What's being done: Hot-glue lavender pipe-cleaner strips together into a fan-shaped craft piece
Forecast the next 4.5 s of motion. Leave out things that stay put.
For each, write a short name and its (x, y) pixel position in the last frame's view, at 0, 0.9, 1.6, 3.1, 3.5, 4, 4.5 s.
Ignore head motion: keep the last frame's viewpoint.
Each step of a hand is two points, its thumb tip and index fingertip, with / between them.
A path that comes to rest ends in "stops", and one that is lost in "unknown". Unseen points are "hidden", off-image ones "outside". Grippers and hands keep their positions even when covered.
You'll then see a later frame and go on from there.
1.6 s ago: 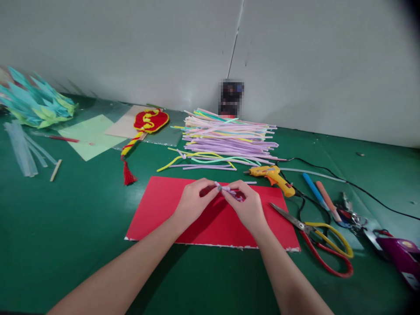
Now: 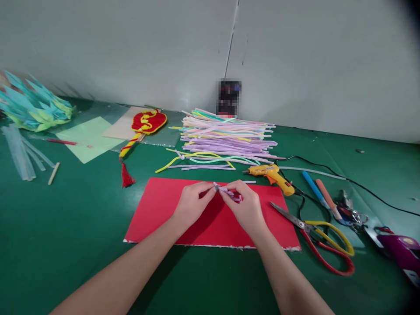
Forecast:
lavender pipe-cleaner fan piece: (226, 192) (220, 192) stops
bent lavender pipe-cleaner strip: (250, 182) (250, 182) (239, 188) (234, 187) (232, 189) (228, 189) (227, 189)
left hand: (216, 188)/(221, 189) (196, 173)/(204, 175) (200, 182)/(208, 177) (208, 176)/(215, 176) (206, 178)/(212, 178) stops
right hand: (225, 192)/(223, 192) (232, 186)/(232, 180) (243, 185)/(241, 179) (243, 180)/(240, 182) (237, 186)/(231, 183) (236, 184)/(234, 183) (236, 182)/(234, 186)

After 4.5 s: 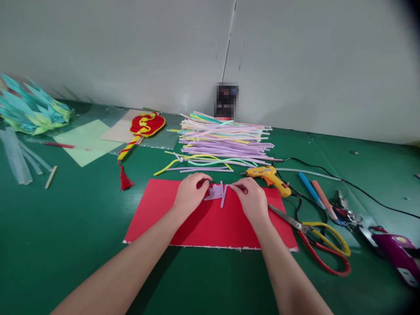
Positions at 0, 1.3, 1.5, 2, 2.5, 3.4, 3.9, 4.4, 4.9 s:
lavender pipe-cleaner fan piece: (216, 192) (215, 190) (215, 190) (217, 189) (218, 189) (225, 190) stops
bent lavender pipe-cleaner strip: (225, 191) (236, 181) (236, 181) (246, 182) (243, 181) stops
left hand: (206, 181)/(212, 182) (218, 195)/(219, 184) (219, 194)/(214, 183) (218, 196)/(220, 180) (216, 196)/(217, 186) (235, 212)/(228, 184) (234, 210)/(228, 184) (234, 210)/(228, 185) (232, 206)/(226, 184)
right hand: (234, 184)/(233, 188) (241, 179)/(241, 181) (241, 179)/(242, 181) (249, 179)/(248, 179) stops

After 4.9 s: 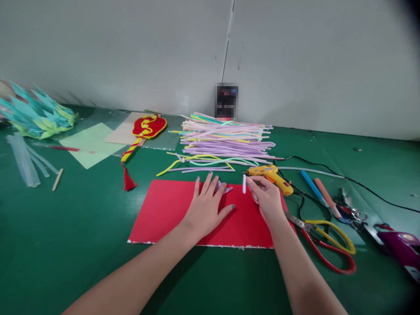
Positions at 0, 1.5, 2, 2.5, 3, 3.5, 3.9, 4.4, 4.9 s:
bent lavender pipe-cleaner strip: (244, 181) (244, 181) (239, 184) (211, 209) stops
left hand: (234, 205)/(227, 184) (231, 200)/(226, 181) (222, 194)/(222, 177) (215, 190)/(217, 185) (217, 190)/(218, 188) (222, 189)/(222, 178) (222, 190)/(222, 189) (221, 189)/(223, 188) (223, 191)/(227, 189)
right hand: (248, 179)/(247, 179) (248, 179)/(247, 179) (243, 182)/(244, 182) (237, 185)/(237, 191) (233, 188)/(231, 187) (233, 189)/(232, 189) (235, 188)/(232, 186) (232, 191)/(231, 192) (232, 190)/(231, 191)

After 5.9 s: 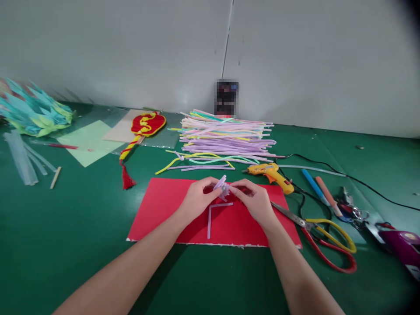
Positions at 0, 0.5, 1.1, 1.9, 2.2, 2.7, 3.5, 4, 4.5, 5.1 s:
lavender pipe-cleaner fan piece: (222, 187) (222, 187) (223, 187) (222, 187) (222, 187) (223, 187) (223, 185) (223, 185) (219, 182) (217, 181)
left hand: (222, 188)/(225, 188) (222, 189)/(225, 188) (222, 189)/(225, 188) (222, 188)/(225, 189) (222, 188)/(225, 187) (224, 191)/(228, 189) (223, 189)/(225, 187) (223, 190)/(225, 186) (220, 188)/(221, 184) (220, 184)/(218, 180)
right hand: (232, 188)/(230, 188) (232, 189)/(230, 190) (231, 190)/(230, 190) (231, 190)/(230, 191) (231, 190)/(230, 191) (231, 189)/(230, 188) (232, 188)/(230, 187) (232, 188)/(230, 187) (254, 178)/(249, 175) (275, 177)/(278, 179)

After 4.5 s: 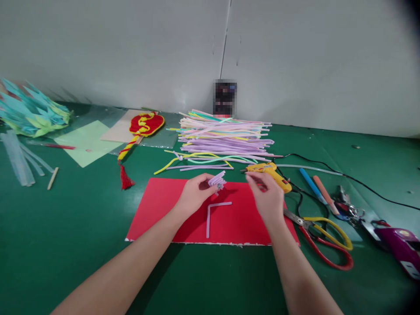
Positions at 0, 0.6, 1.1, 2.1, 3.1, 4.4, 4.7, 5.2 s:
yellow hot glue gun: (269, 171) (266, 171) (293, 157) (255, 171) (250, 171) (253, 172) stops
right hand: (252, 178)/(247, 175) (273, 176)/(276, 178) (286, 173)/(295, 164) (248, 182)/(254, 181) (244, 185)/(251, 180) (251, 187)/(258, 173) stops

